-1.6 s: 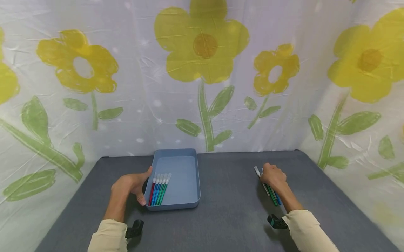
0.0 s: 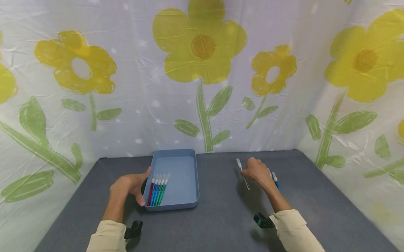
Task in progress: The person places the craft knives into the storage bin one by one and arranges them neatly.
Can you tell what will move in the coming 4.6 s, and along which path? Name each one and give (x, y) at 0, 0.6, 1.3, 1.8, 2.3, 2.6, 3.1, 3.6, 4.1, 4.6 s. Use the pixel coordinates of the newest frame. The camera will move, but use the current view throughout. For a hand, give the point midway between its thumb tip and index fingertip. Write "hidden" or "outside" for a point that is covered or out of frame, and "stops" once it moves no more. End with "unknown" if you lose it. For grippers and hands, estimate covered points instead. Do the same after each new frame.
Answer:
silver craft knife: (243, 174) (209, 176) (178, 187) (172, 192) (167, 191) stops
right hand: (243, 172) (209, 175) (177, 184) (171, 188) (167, 188) (163, 191) (166, 188) (190, 176) (220, 173) (252, 178)

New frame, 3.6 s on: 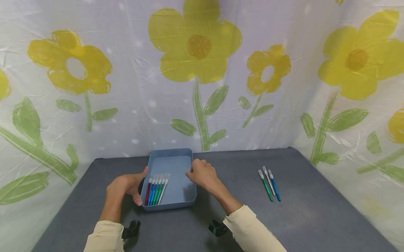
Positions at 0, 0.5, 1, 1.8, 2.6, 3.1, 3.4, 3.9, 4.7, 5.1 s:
green craft knife: (265, 185) (265, 185) (265, 185) (265, 186) (260, 181) (235, 175) (217, 174) (195, 176) (173, 187) (167, 191)
right hand: (188, 175) (217, 172) (248, 176) (262, 181) (256, 178) (233, 172) (216, 172) (194, 172) (170, 183) (164, 188)

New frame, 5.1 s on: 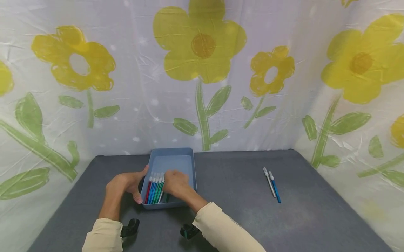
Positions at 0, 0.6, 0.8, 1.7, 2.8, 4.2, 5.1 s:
silver craft knife: (270, 182) (270, 182) (270, 182) (270, 182) (270, 182) (268, 183) (258, 176)
right hand: (165, 187) (164, 188) (165, 187) (197, 172) (264, 177) (265, 178) (255, 173)

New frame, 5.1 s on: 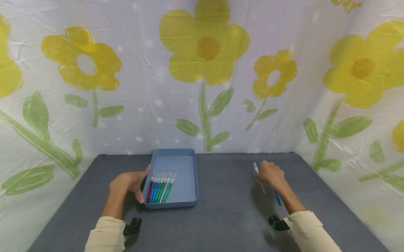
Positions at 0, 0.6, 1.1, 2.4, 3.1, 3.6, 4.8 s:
silver craft knife: (259, 178) (237, 175) (207, 176) (171, 190) stops
right hand: (256, 175) (235, 171) (206, 172) (169, 186) (180, 180) (208, 172) (276, 187)

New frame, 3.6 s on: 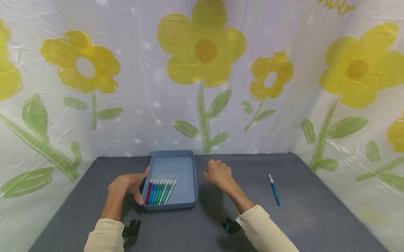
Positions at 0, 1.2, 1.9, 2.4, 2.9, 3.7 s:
blue craft knife: (275, 190) (275, 190) (273, 188) (266, 181) (248, 179) (196, 186)
right hand: (207, 173) (274, 187) (271, 186) (264, 180) (246, 178) (195, 181)

